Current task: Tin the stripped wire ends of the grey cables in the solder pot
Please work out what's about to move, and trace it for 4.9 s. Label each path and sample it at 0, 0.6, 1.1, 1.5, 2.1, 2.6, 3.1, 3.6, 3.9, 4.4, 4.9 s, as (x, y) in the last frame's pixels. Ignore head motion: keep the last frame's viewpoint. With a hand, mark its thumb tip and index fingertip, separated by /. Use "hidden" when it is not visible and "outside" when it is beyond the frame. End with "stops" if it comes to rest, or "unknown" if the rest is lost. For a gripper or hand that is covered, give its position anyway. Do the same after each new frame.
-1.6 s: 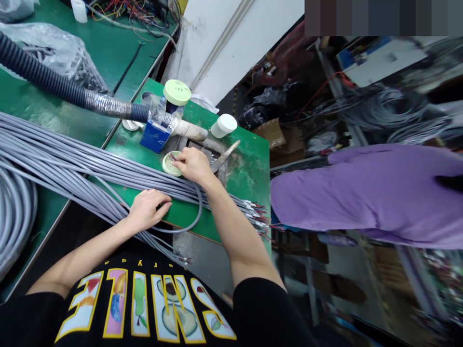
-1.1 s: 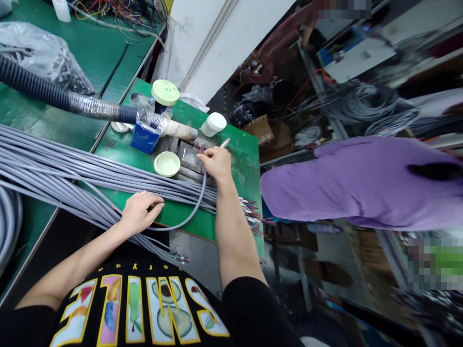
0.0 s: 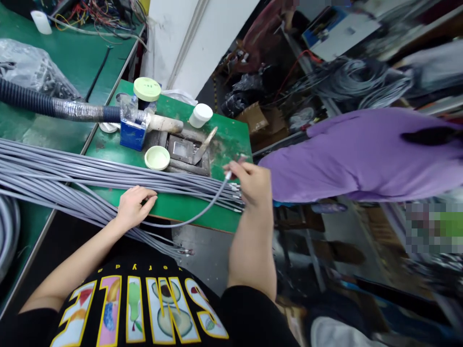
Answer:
grey cable with stripped ends: (190, 221) (202, 199) stops
grey cable with stripped ends: hidden (165, 237) (198, 247) (181, 238) (178, 234) (178, 240) (182, 253) (178, 240) (177, 227) (179, 218) (183, 214)
left hand: (155, 196)/(156, 197) (174, 190)/(173, 190) (176, 228)/(176, 225) (183, 226)/(175, 226) (177, 210)/(165, 211) (174, 208)/(163, 212) (177, 214)/(172, 214) (169, 200)/(162, 203) (163, 196)/(159, 197) (156, 201)/(155, 203) (156, 202)/(155, 204)
right hand: (229, 163)/(224, 172) (188, 236)/(176, 231) (238, 226)/(226, 215) (180, 243)/(170, 243) (175, 232)/(166, 229) (178, 226)/(169, 222) (176, 209)/(168, 211) (172, 197)/(170, 202) (165, 167)/(168, 175) (160, 159)/(161, 164) (175, 152)/(176, 156)

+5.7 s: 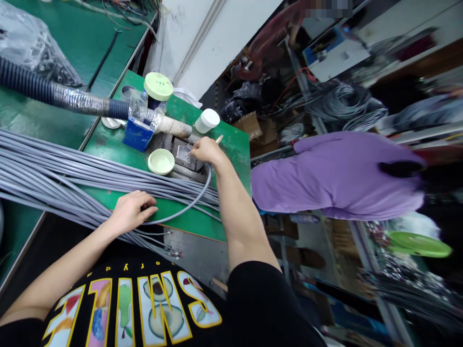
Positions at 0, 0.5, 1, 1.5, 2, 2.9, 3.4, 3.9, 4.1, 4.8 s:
grey cable with stripped ends: (182, 212) (193, 223) (190, 257) (190, 257) (183, 257) (178, 259) (175, 265) (167, 269) (166, 267) (173, 251)
left hand: (155, 207)/(154, 208) (155, 206)/(154, 208) (178, 208)/(173, 201) (183, 214)/(180, 210) (190, 227)/(187, 231) (189, 239)/(185, 240) (185, 242)/(185, 241) (173, 237)/(172, 240) (171, 234)/(170, 238) (171, 218)/(169, 216)
right hand: (191, 153)/(191, 153) (199, 161)/(207, 169) (174, 201)/(177, 208) (192, 214)/(188, 192) (189, 214)/(186, 210) (188, 191)/(186, 203) (180, 221)/(173, 218) (204, 192)/(205, 201) (175, 215)/(170, 213) (184, 206)/(179, 212)

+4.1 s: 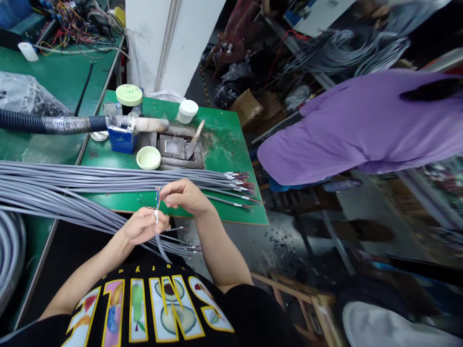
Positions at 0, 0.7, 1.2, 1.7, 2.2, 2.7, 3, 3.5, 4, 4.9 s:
grey cable with stripped ends: (161, 248) (166, 233) (167, 226) (166, 225) (166, 224) (167, 226) (197, 243) (179, 215) (179, 213) (166, 191)
left hand: (157, 216)/(163, 223) (157, 203)/(160, 204) (160, 195)/(161, 197) (166, 201)/(165, 202) (152, 189)/(155, 189) (150, 184)/(154, 189) (136, 189)/(141, 183) (115, 191)/(120, 186) (115, 190)/(118, 185) (112, 186)/(113, 180)
right hand: (162, 201)/(159, 201) (168, 192)/(165, 197) (170, 189)/(162, 188) (157, 181)/(160, 187) (167, 191)/(154, 186) (160, 201)/(146, 201) (170, 168)/(162, 161) (148, 150)/(146, 152) (149, 147)/(147, 149) (183, 124)/(182, 131)

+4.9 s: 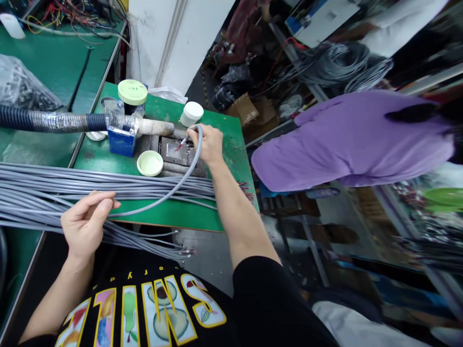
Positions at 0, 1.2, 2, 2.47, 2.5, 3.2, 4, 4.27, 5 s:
grey cable with stripped ends: (165, 198) (191, 241) (188, 256) (185, 256) (185, 256) (181, 255) (181, 251) (181, 248) (189, 217)
left hand: (110, 200)/(112, 193) (180, 214)/(176, 220) (166, 206)/(161, 207) (169, 210)/(163, 211) (170, 211)/(164, 212) (171, 212)/(164, 212) (170, 207)/(165, 208) (169, 204)/(164, 205) (159, 200)/(162, 198)
right hand: (188, 128)/(185, 135) (193, 215)/(183, 208) (172, 226)/(168, 233) (166, 225)/(170, 210) (165, 225)/(170, 208) (169, 208)/(171, 214) (170, 203)/(172, 208) (169, 201)/(172, 206) (186, 155)/(188, 158)

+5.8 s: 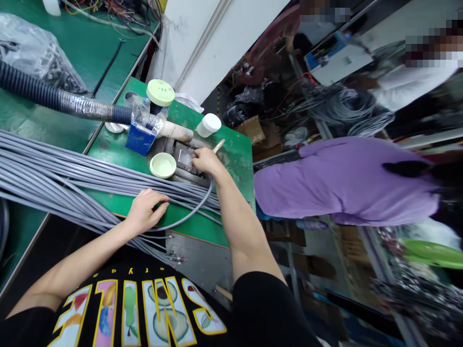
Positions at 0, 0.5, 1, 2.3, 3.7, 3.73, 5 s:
grey cable with stripped ends: (187, 218) (196, 233) (199, 255) (190, 255) (185, 255) (185, 255) (186, 249)
left hand: (167, 203)/(170, 203) (167, 202)/(169, 202) (165, 203)/(168, 203) (184, 211)/(177, 210) (184, 210)/(175, 211) (184, 210)/(175, 211) (186, 206)/(176, 206)
right hand: (195, 161)/(191, 164) (200, 172)/(200, 168) (188, 205)/(188, 175) (182, 209)/(182, 214) (180, 207)/(180, 208) (180, 207)/(181, 208) (181, 201)/(184, 205)

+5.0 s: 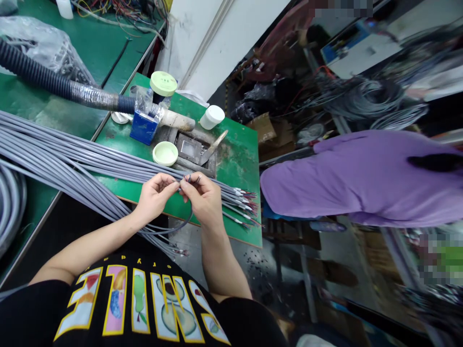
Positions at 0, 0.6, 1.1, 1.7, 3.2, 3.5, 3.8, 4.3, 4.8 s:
grey cable with stripped ends: (184, 225) (191, 210) (189, 204) (188, 204) (211, 238) (214, 244) (214, 244) (213, 251) (207, 248)
left hand: (184, 183)/(175, 186) (168, 188)/(170, 188) (167, 187)/(168, 189) (167, 187)/(168, 189) (167, 186)/(167, 188) (167, 185)/(167, 186) (168, 185)/(167, 187) (196, 217)/(195, 215) (212, 225)/(198, 228)
right hand: (180, 180)/(183, 186) (205, 152)/(209, 153) (199, 151)/(197, 153) (198, 150)/(194, 152) (235, 202)/(232, 200) (234, 211)/(232, 206) (231, 213)/(230, 207) (226, 222)/(225, 216) (212, 222)/(211, 213)

